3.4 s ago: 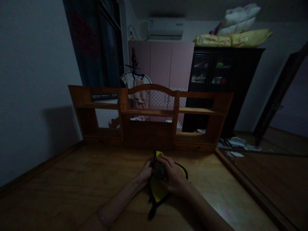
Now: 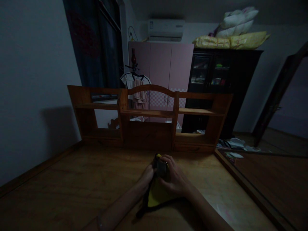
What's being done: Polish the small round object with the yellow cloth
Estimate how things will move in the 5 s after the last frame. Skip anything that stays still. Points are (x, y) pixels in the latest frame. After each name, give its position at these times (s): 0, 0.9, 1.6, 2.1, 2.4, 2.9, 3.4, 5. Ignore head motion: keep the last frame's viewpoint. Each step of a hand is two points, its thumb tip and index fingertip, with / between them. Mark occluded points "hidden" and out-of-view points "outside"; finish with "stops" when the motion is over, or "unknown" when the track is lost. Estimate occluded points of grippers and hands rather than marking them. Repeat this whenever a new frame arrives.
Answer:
yellow cloth with dark trim: (155, 187) (155, 185) (155, 188) (156, 184) stops
left hand: (162, 165)/(163, 164) (159, 165)/(161, 163) (162, 168)/(162, 161) (158, 164)/(158, 162) (159, 164)/(159, 159) (161, 167)/(159, 158) (157, 163)/(157, 160) (160, 166)/(160, 160)

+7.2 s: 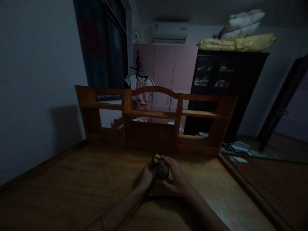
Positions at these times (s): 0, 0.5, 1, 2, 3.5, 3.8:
left hand: (161, 165)/(161, 164) (164, 165)/(164, 162) stops
right hand: (162, 182)/(164, 158) (166, 175)/(166, 156) (164, 183)/(161, 161) (164, 177)/(166, 157) (163, 180)/(165, 157) (163, 182)/(163, 160)

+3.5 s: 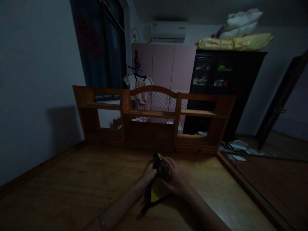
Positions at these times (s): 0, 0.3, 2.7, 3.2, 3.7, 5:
yellow cloth with dark trim: (156, 185) (156, 185) (155, 185) (154, 184) (154, 183) (153, 179)

